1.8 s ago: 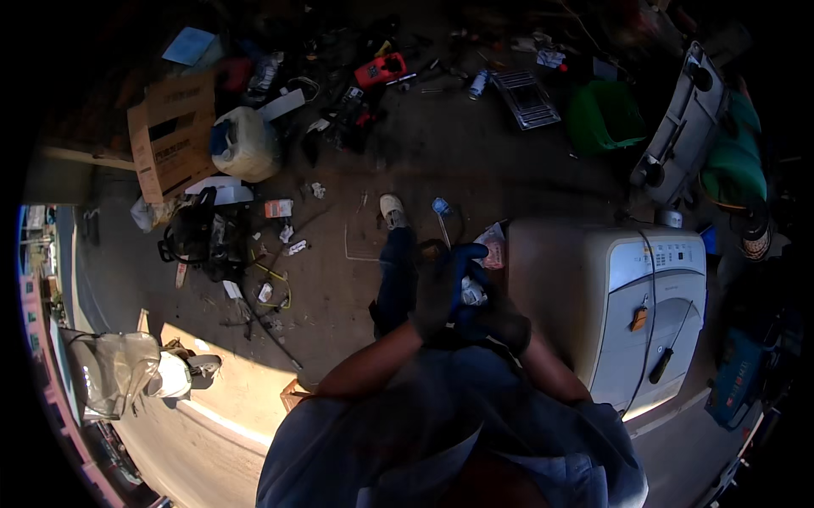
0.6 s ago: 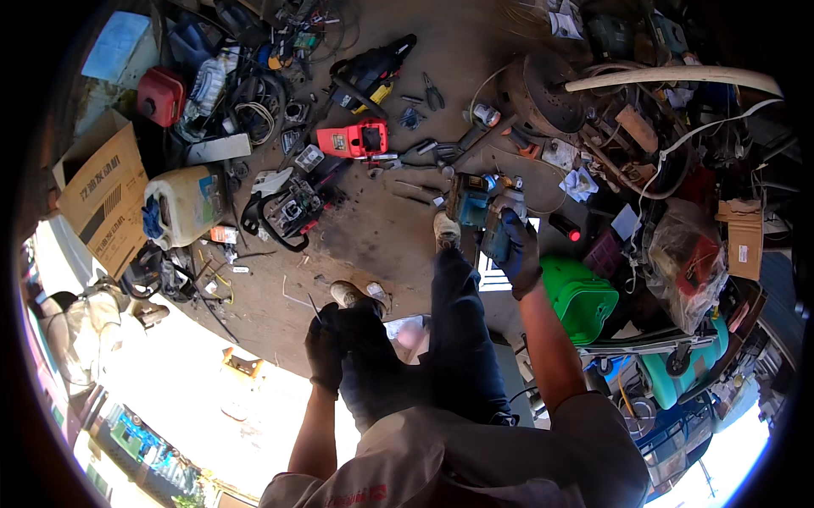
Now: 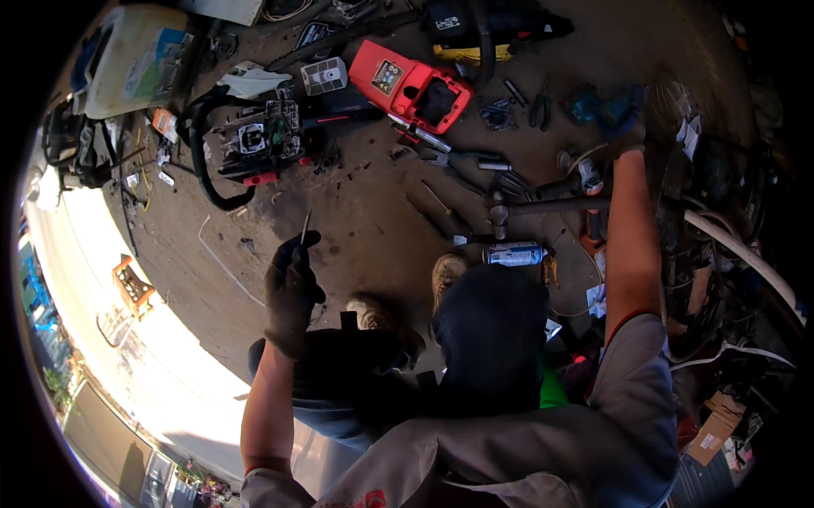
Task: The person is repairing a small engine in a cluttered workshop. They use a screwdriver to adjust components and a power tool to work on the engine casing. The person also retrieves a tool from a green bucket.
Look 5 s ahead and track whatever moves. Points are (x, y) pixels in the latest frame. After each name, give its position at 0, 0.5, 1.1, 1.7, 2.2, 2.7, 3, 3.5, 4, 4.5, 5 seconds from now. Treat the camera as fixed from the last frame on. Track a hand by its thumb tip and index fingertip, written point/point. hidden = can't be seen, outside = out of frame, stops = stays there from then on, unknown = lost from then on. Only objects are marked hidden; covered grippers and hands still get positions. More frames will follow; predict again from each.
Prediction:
blue cordless impact driver: (603, 107) (618, 95) (605, 104) stops
long thin metal screwdriver bit: (305, 229) (242, 343) (257, 387) (253, 399) (260, 412) (269, 383) (312, 339) (253, 350) (231, 369) (210, 211) (249, 179)
orange engine on black backpack frame: hidden hidden hidden hidden hidden hidden hidden outside outside (214, 443) (251, 370)
black flexible drive shaft hose: hidden hidden hidden hidden hidden hidden hidden (230, 483) (230, 483) (230, 483) (267, 187)
left hand: (299, 247)/(315, 234) (258, 381)/(251, 341) (290, 412)/(271, 372) (277, 411)/(267, 381) (293, 432)/(273, 389) (287, 406)/(282, 374) (322, 354)/(323, 340) (284, 356)/(273, 344) (279, 376)/(261, 362) outside (231, 448)/(210, 428)
right hand: (600, 97)/(619, 78) (621, 97)/(635, 75) (572, 127)/(602, 109) (429, 219)/(428, 181) (511, 236)/(510, 202) (536, 249)/(530, 210) (544, 216)/(537, 197) (458, 183)/(452, 159) (235, 381)/(237, 351) (205, 231)/(229, 216) (248, 169)/(248, 190)

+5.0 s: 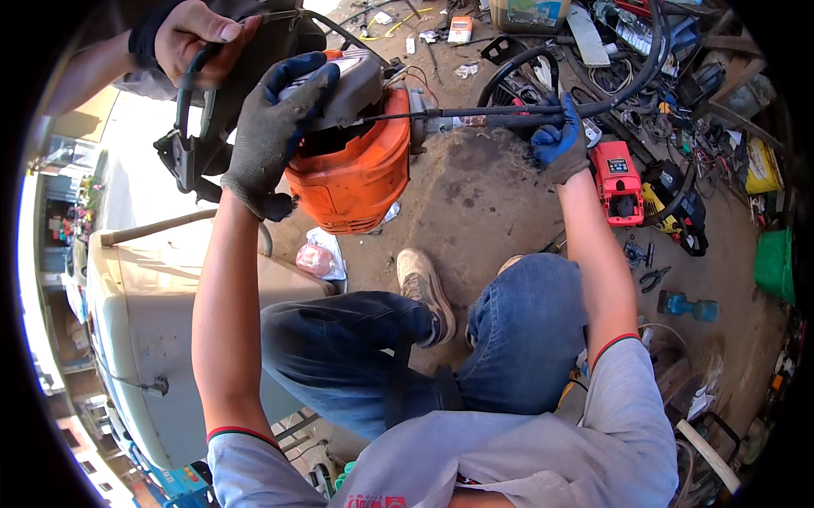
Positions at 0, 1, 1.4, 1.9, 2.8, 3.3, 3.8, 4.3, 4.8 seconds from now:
orange engine on black backpack frame: (346, 146) (459, 222) (457, 227) (452, 209) (426, 218) (437, 187) (443, 167) (451, 153) (430, 147)
black flexible drive shaft hose: (610, 102) (672, 205) (672, 211) (655, 208) (644, 213) (632, 221) (632, 227) (629, 225) (625, 239)
left hand: (325, 79)/(327, 64) (450, 201)/(438, 181) (453, 223)/(438, 205) (444, 176)/(430, 167) (419, 199)/(399, 191) (467, 134)/(429, 136) (476, 102)/(444, 104) (478, 88)/(448, 83) (494, 193)/(493, 192)
right hand: (569, 91)/(549, 96) (629, 208)/(617, 206) (626, 219)/(615, 220) (620, 220)/(610, 220) (592, 210)/(582, 209) (576, 225)/(569, 228) (554, 265)/(562, 268) (497, 206)/(511, 191) (496, 206)/(505, 198)

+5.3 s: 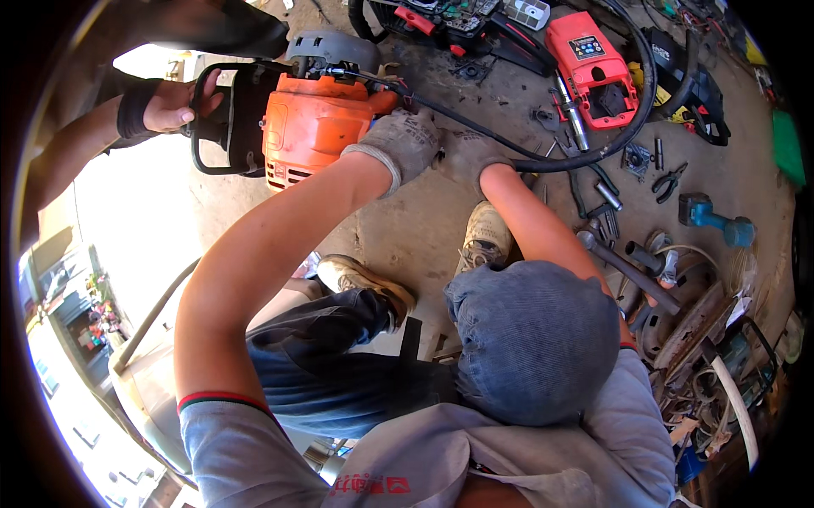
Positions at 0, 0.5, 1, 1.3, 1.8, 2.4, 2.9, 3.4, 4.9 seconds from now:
orange engine on black backpack frame: (323, 117) (320, 116) (315, 114) (315, 111) (314, 114) (316, 122) (308, 130) (330, 121) (317, 117)
black flexible drive shaft hose: (617, 142) (613, 145) (612, 149) (614, 148) (614, 155) (634, 173) (661, 168) (663, 136) (587, 87)
left hand: (417, 144)/(426, 137) (421, 154)/(434, 142) (420, 141)/(424, 135) (419, 144)/(423, 140) (413, 141)/(416, 136) (406, 164)/(412, 162) (369, 165)/(374, 125) (292, 108)/(274, 109) (257, 135)/(239, 139)
right hand: (436, 160)/(442, 140) (436, 154)/(445, 147) (432, 160)/(443, 145) (431, 161)/(435, 140) (450, 165)/(457, 148) (495, 225)/(498, 208) (571, 285)/(566, 273) (648, 290)/(651, 283) (345, 135)/(296, 47)

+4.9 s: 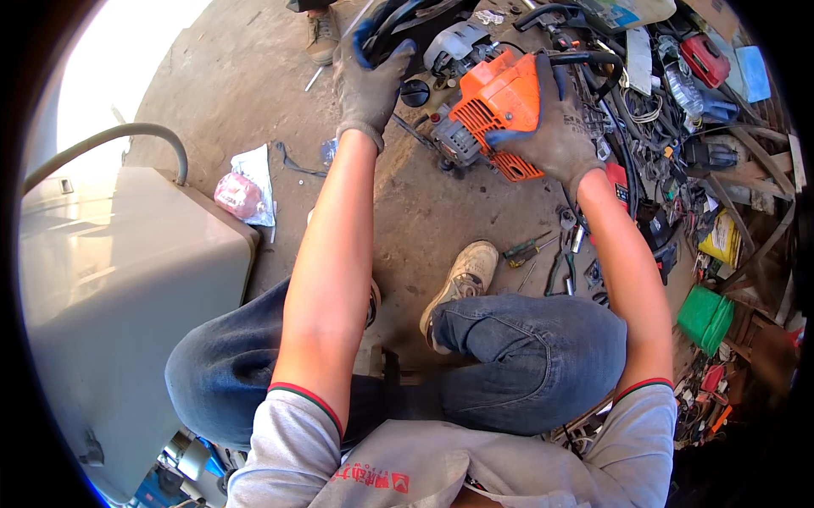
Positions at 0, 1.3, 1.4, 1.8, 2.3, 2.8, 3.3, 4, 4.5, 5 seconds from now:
orange engine on black backpack frame: (490, 104) (493, 180) (493, 177) (490, 173) (491, 175) (501, 189) (507, 193) (511, 209) (497, 197) (475, 170)
left hand: (403, 52)/(368, 34) (529, 77)/(518, 64) (530, 80)/(521, 62) (437, 123)/(438, 117) (433, 135)/(449, 135) (436, 135)/(437, 132) (445, 141)/(444, 133) (455, 145)/(456, 131) (467, 152)/(436, 127) (436, 125)/(412, 121)
right hand: (497, 139)/(544, 55) (542, 215)/(544, 175) (540, 214)/(543, 170) (544, 210)/(542, 172) (554, 211)/(551, 181) (551, 241)/(552, 200) (557, 262)/(556, 220) (547, 286)/(548, 243) (562, 266)/(573, 223) (547, 306)/(548, 300)

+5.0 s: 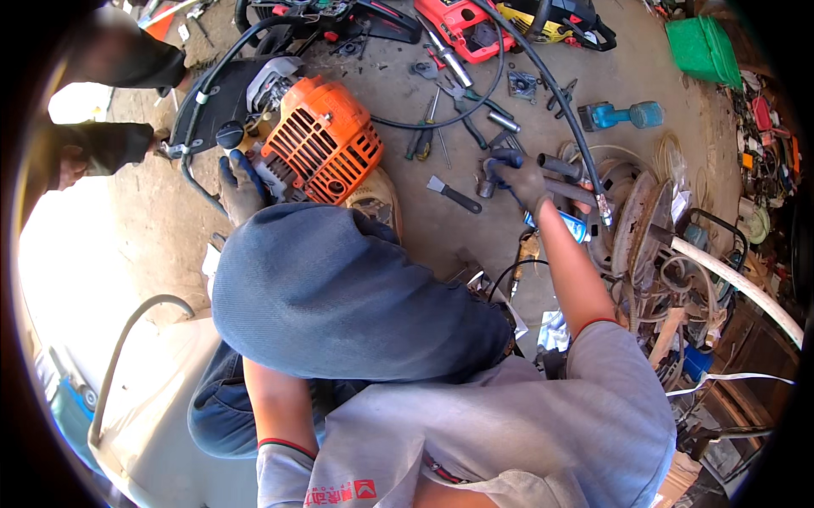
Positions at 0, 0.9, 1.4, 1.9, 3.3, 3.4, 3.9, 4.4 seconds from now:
long thin metal screwdriver bit: (444, 147) (311, 172) (199, 209) (223, 201) (223, 197) (224, 198) (226, 205) (221, 211)
orange engine on black backpack frame: (305, 133) (309, 144) (302, 159) (293, 166) (298, 158) (293, 162) stops
left hand: (233, 156)/(232, 161) (245, 185)/(254, 172) (234, 197)/(246, 172) (244, 197)/(253, 171) (286, 176)/(267, 182) stops
right hand: (489, 167)/(494, 156) (460, 52)/(456, 44) (214, 174)/(212, 161) (253, 171)/(238, 162) (245, 164)/(232, 160) (247, 164)/(231, 162) (261, 176)/(237, 173) (258, 186)/(235, 182)

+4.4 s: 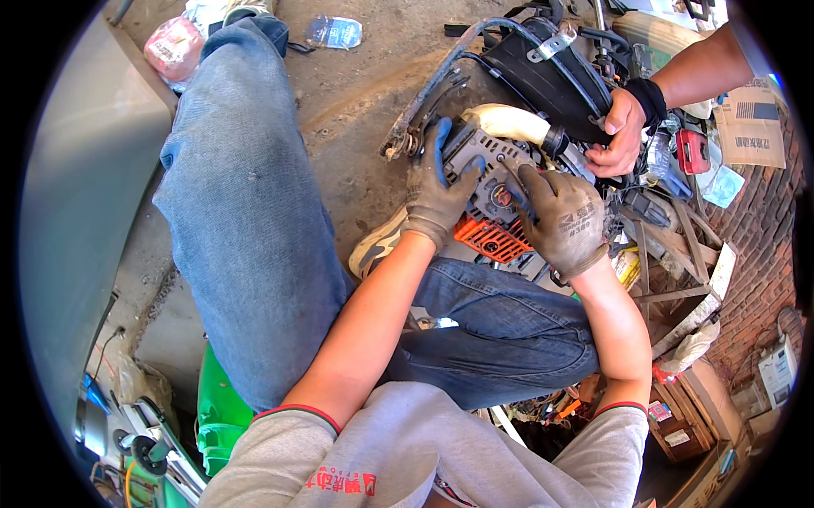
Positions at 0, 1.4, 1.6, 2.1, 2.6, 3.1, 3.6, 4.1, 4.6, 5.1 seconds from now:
long thin metal screwdriver bit: (511, 171) (509, 168) (512, 167) (521, 165) (515, 165) (511, 165) (535, 152) (648, 186) (588, 299) (574, 249)
orange engine on black backpack frame: (500, 194) (500, 193) (501, 194) (501, 191) (501, 192) (500, 193) (506, 190) (494, 182) (482, 160) (497, 173)
left hand: (471, 168)/(445, 122) (475, 169)/(450, 123) (474, 165)/(448, 121) (471, 165)/(447, 122) (477, 165)/(447, 123) (472, 166)/(447, 122) (476, 165)/(446, 120) (462, 149)/(439, 113) (468, 139)/(442, 112) (562, 263)/(575, 242)
right hand: (521, 201)/(524, 168) (527, 196)/(523, 170) (530, 195)/(528, 162) (536, 197)/(543, 166) (527, 193)/(534, 167) (521, 196)/(526, 169) (555, 175)/(560, 153) (669, 222)/(666, 205) (592, 324)/(590, 310) (574, 255)/(566, 247)

